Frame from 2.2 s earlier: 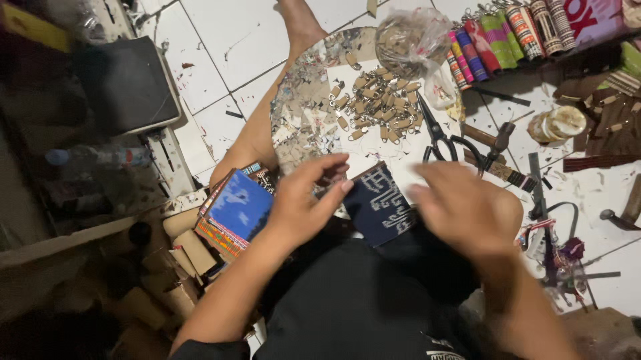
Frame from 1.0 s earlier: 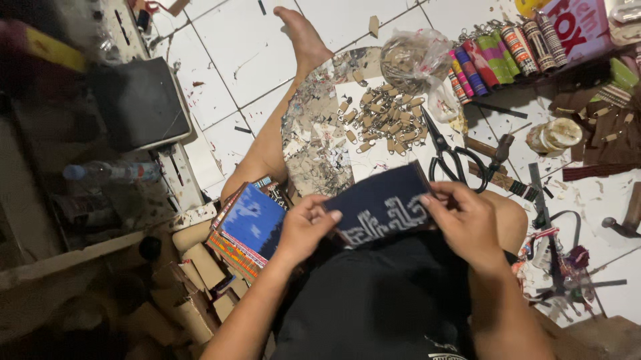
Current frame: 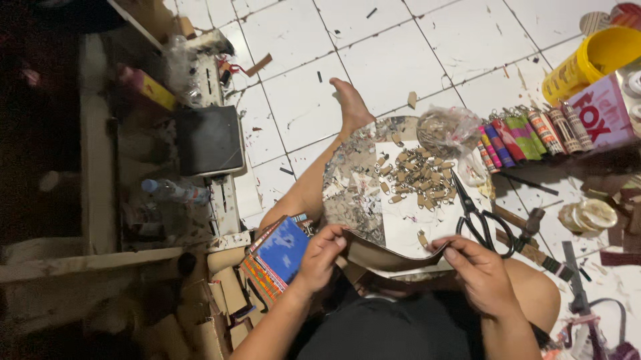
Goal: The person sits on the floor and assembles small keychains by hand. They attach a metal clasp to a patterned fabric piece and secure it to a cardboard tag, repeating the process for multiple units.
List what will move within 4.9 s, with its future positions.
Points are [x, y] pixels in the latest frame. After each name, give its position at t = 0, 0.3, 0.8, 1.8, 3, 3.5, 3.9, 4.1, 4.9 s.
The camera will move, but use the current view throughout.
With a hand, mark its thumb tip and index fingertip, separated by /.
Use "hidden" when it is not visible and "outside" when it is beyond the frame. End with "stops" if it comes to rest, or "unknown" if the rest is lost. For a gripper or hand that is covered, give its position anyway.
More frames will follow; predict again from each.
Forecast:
navy patterned fabric piece with tan backing: [389, 258] [387, 290] [388, 274] [383, 284] [388, 289] stops
left hand: [343, 240]/[350, 234] [372, 259]/[375, 247] [386, 268]/[384, 239] [382, 259]/[381, 252] [380, 258]/[387, 258] [385, 266]/[389, 264] [387, 268]/[388, 263] [388, 269]/[390, 262] [384, 267]/[385, 263]
right hand: [447, 251]/[435, 246] [407, 261]/[403, 249] [404, 247]/[404, 241] [393, 263]/[385, 266] [405, 263]/[400, 257] [402, 271]/[402, 257] [403, 269]/[403, 255] [403, 269]/[404, 255] [423, 236]/[428, 234]

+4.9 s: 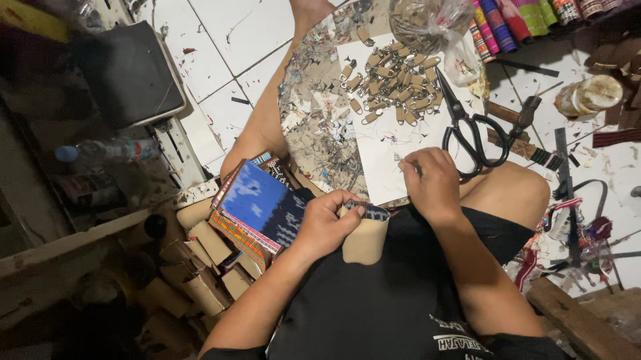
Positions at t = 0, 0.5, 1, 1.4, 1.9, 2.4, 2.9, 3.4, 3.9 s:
metal clasp with tan pull tab: [402, 162] [407, 181] [389, 212] [385, 209] [383, 210] [384, 211] [383, 213] [366, 217] [359, 213]
left hand: [360, 209]/[361, 203] [366, 211]/[366, 203] [369, 214]/[367, 208] [367, 218]/[367, 210] [369, 221]/[369, 216] [369, 219]/[368, 211] [366, 216]/[368, 209] [357, 211]/[360, 205] [350, 210]/[352, 205]
right hand: [402, 163]/[408, 160] [400, 191]/[401, 171] [381, 216]/[381, 207] [384, 211]/[380, 204] [382, 214]/[377, 206] [379, 217]/[377, 209] [381, 217]/[377, 211] [372, 230]/[370, 228] [397, 208]/[393, 189]

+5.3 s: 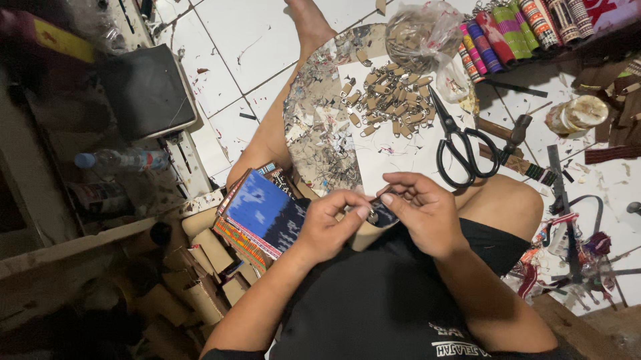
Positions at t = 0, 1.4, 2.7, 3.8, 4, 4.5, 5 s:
navy patterned fabric piece with tan backing: [373, 222] [365, 249] [367, 252] stops
metal clasp with tan pull tab: [371, 213] [367, 221] [371, 226] stops
left hand: [365, 210]/[366, 208] [357, 216]/[361, 215] [365, 229]/[366, 212] stops
right hand: [383, 198]/[385, 176] [378, 227]/[376, 207] [379, 231]/[373, 218] [379, 231]/[373, 217] [379, 230]/[373, 219] [379, 230]/[374, 217] [381, 233]/[377, 221]

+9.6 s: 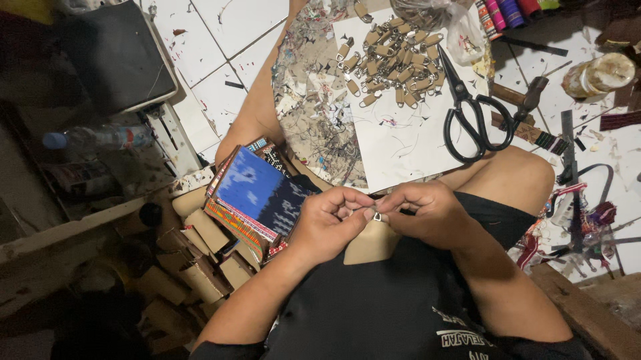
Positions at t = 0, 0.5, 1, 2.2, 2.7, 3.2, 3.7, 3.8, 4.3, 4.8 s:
right hand: [384, 217]/[380, 209] [390, 217]/[381, 202] [387, 215]/[386, 204] [392, 208]/[382, 194] [388, 214]/[383, 193] [382, 219]/[379, 200] [387, 222]/[378, 204] stops

